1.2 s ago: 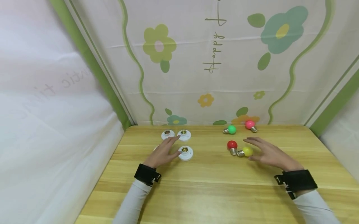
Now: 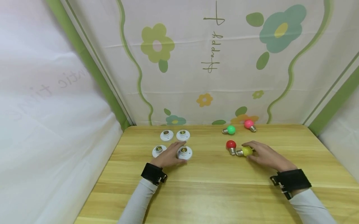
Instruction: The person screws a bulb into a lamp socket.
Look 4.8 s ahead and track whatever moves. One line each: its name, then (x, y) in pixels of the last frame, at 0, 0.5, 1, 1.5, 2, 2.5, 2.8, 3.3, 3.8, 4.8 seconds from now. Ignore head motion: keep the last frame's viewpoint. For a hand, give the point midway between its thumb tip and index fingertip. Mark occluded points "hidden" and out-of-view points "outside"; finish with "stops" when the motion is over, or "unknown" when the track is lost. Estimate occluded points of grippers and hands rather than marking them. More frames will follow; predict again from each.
yellow light bulb: (246, 151) (246, 152) (244, 150) (239, 148) (234, 146) (229, 144) (224, 143) (217, 144) (212, 145) (210, 147)
white round lamp socket: (185, 152) (185, 153) (186, 154) (190, 154) (194, 153) (199, 153) (201, 154) (205, 155) (208, 156) (208, 156)
left hand: (186, 153) (185, 155) (187, 157) (191, 158) (196, 156) (201, 156) (204, 156) (209, 157) (212, 157) (213, 156)
right hand: (246, 152) (247, 153) (245, 151) (239, 149) (234, 147) (228, 145) (223, 145) (217, 145) (212, 147) (209, 149)

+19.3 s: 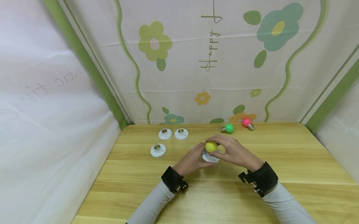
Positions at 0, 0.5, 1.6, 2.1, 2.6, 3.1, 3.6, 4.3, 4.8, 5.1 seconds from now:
yellow light bulb: (211, 147) (212, 148) (222, 148) (226, 149) (230, 150) (233, 151) stops
white round lamp socket: (210, 156) (211, 156) (220, 156) (224, 157) (228, 158) (230, 159) (232, 158) stops
left hand: (215, 156) (213, 155) (203, 157) (200, 158) (199, 158) unknown
right hand: (209, 150) (210, 151) (219, 151) (224, 152) (228, 153) (231, 153) (233, 153) (234, 152) (233, 149) (237, 143)

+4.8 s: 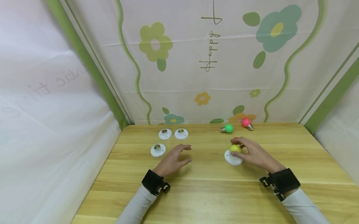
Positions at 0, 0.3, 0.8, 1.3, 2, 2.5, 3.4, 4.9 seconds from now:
white round lamp socket: (158, 150) (158, 150) (158, 150) (161, 148) (160, 148) (160, 148) (169, 148) (186, 150)
left hand: (191, 155) (184, 149) (172, 144) (166, 146) (160, 149) (161, 150) (170, 149) (190, 152)
right hand: (233, 149) (236, 143) (237, 139) (238, 142) (241, 141) (240, 140) (240, 137) (231, 136)

